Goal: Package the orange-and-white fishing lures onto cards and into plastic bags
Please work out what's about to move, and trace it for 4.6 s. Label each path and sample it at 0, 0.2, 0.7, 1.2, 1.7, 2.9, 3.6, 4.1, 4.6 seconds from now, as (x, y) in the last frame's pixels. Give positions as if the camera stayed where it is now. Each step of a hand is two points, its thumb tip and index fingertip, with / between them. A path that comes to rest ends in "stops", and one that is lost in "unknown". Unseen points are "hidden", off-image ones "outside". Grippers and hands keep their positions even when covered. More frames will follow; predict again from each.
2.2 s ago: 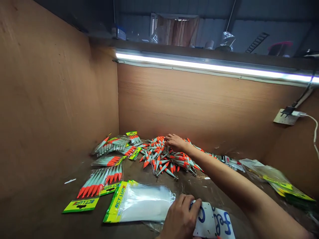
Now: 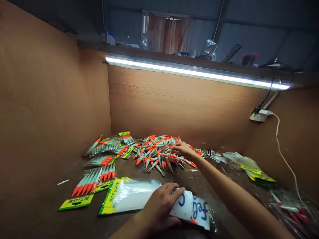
folded white card with blue lettering: (189, 208) (178, 198) (181, 214) (181, 214) (183, 211) (180, 198) (181, 202) (181, 204) (178, 193)
orange-and-white fishing lure: (191, 221) (180, 208) (183, 226) (184, 219) (188, 219) (185, 209) (185, 213) (185, 216) (183, 201)
orange-and-white fishing lure: hidden (185, 162) (196, 176) (199, 181) (194, 208) (186, 203) (185, 206) (184, 209) (182, 196)
orange-and-white fishing lure: hidden (173, 167) (182, 180) (185, 181) (184, 177) (192, 194) (184, 195) (184, 197) (181, 189)
left hand: (180, 226)/(186, 190) (169, 213)/(175, 182) (176, 206)/(179, 184) (184, 180)/(187, 180) (171, 229)/(181, 192) (172, 215)/(175, 181) (171, 222)/(174, 182) (172, 227)/(175, 184) (170, 211)/(170, 177)
right hand: (171, 148)/(173, 151) (188, 158)/(188, 161) (198, 175)/(196, 174) (202, 182)/(198, 181) (199, 211)/(200, 212) (200, 196)/(196, 196) (169, 148)/(168, 150) (156, 140)/(157, 137) (201, 167)/(199, 167)

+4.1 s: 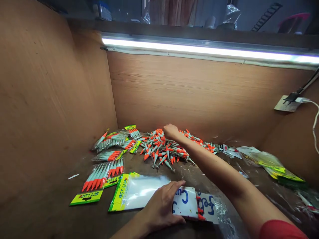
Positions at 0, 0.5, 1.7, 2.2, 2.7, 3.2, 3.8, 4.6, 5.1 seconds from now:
folded white card with blue lettering: (193, 203) (190, 192) (189, 196) (190, 194) (188, 185) (188, 190) (208, 202) (223, 190) (226, 207)
clear plastic bag with yellow header: (139, 191) (139, 191) (139, 191) (139, 191) (139, 191) (139, 191) (148, 190) (164, 203) (181, 197)
orange-and-white fishing lure: (199, 217) (195, 201) (196, 208) (196, 205) (195, 195) (197, 201) hidden hidden hidden
orange-and-white fishing lure: (198, 210) (195, 195) hidden hidden hidden hidden hidden hidden hidden
orange-and-white fishing lure: (197, 198) (194, 189) hidden hidden hidden hidden hidden hidden hidden
orange-and-white fishing lure: hidden (208, 168) (194, 188) (193, 185) hidden hidden hidden hidden hidden
orange-and-white fishing lure: hidden hidden hidden (183, 131) (208, 174) (196, 181) hidden hidden hidden
left hand: (185, 229)/(186, 183) (182, 211)/(180, 174) (179, 218)/(181, 175) (180, 216)/(180, 175) (179, 201)/(178, 169) (181, 207)/(181, 172) (159, 182)/(160, 173) (183, 178)/(182, 176) (203, 194)/(203, 182)
right hand: (163, 134)/(164, 130) (217, 166)/(214, 165) (164, 140)/(161, 139) (189, 133)/(187, 132) (220, 177)/(214, 174) (198, 180)/(195, 179) (218, 215)/(200, 206) (247, 214)/(230, 177) (259, 233)/(232, 190)

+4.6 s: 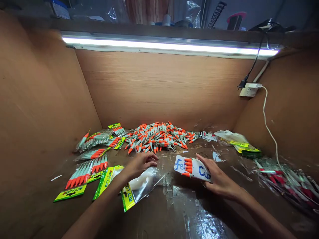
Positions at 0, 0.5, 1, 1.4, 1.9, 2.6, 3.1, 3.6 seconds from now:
folded white card with blue lettering: (193, 168) (196, 180) (196, 185) (196, 184) (194, 187) (189, 188) (188, 188) (185, 186)
clear plastic bag with yellow header: (142, 187) (161, 179) (157, 184) (159, 184) (162, 184) (161, 180) (163, 182) (171, 184)
left hand: (157, 163)/(158, 162) (177, 174)/(178, 164) (181, 199)/(179, 177) (175, 189)/(176, 189) (181, 194)/(183, 197) (174, 185)/(174, 190) (187, 201)/(185, 194) (178, 200)/(177, 173)
right hand: (208, 182)/(197, 156) (215, 194)/(197, 166) (215, 197)/(197, 168) (214, 197)/(197, 168) (210, 203)/(193, 171) (203, 204)/(190, 173) (199, 205)/(185, 186) (198, 202)/(189, 184)

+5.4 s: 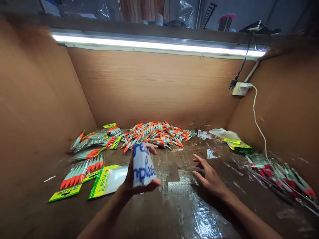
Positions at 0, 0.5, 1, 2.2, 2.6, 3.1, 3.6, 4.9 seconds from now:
folded white card with blue lettering: (143, 165) (152, 167) (154, 150) (190, 148) stops
clear plastic bag with yellow header: hidden (153, 193) (149, 194) (167, 186) (172, 183) (172, 184) (169, 191) (162, 188)
left hand: (164, 183)/(154, 149) (143, 160)/(164, 156) (139, 157)/(165, 163) (165, 165)/(171, 165) (171, 178)/(166, 177) (174, 181)/(174, 178) (170, 165)/(173, 169) (167, 165)/(171, 165)
right hand: (196, 170)/(194, 155) (170, 152)/(167, 140) (163, 140)/(162, 133) (173, 163)/(171, 161) (179, 159)/(178, 163) (180, 159)/(178, 162) (178, 162)/(177, 153) (167, 157)/(167, 161)

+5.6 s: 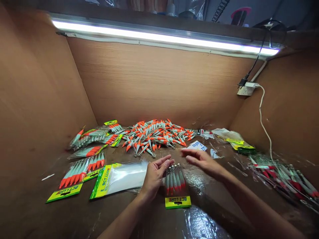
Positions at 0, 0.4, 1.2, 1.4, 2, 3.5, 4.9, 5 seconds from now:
folded white card with blue lettering: (197, 147) (197, 147) (197, 147) (197, 147) (197, 147) (191, 151) (156, 178) (157, 180)
clear plastic bag with yellow header: (175, 183) (176, 187) (174, 195) (174, 196) (174, 196) (83, 160) stops
left hand: (170, 161)/(171, 156) (176, 170)/(176, 166) (174, 189)/(175, 161) (173, 187)/(175, 169) (171, 183)/(172, 164) (146, 167)/(151, 159) (158, 198)/(159, 161) (158, 201)/(160, 164)
right hand: (188, 157)/(182, 151) (180, 166)/(179, 169) (179, 173)/(176, 174) (181, 178)/(176, 178) (199, 184)/(189, 182) (196, 150)/(185, 143) (146, 140)/(147, 142) (149, 138)/(150, 140)

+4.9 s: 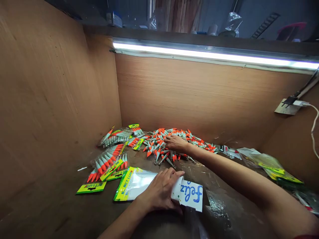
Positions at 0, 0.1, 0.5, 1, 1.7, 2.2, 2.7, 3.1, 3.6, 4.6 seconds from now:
folded white card with blue lettering: (187, 193) (189, 196) (192, 201) (196, 199) (191, 189) (192, 191) (205, 199) (202, 202) (198, 204) (200, 207)
orange-and-white fishing lure: hidden hidden (192, 158) (235, 188) outside outside hidden hidden hidden hidden
orange-and-white fishing lure: hidden hidden hidden hidden hidden hidden hidden hidden (190, 141) (208, 184)
left hand: (184, 217)/(185, 174) (185, 221)/(186, 177) (185, 228)/(189, 180) (183, 214)/(191, 179) (182, 199)/(186, 172) (184, 196)/(188, 173) (191, 207)/(198, 182) (191, 219)/(199, 185) (190, 227)/(197, 187) (194, 193)/(195, 178)
right hand: (169, 147)/(169, 150) (172, 146)/(173, 148) (200, 161)/(198, 161) (247, 198)/(242, 197) outside outside outside (199, 152)/(198, 152) (187, 143)/(189, 143) (214, 187)/(215, 190)

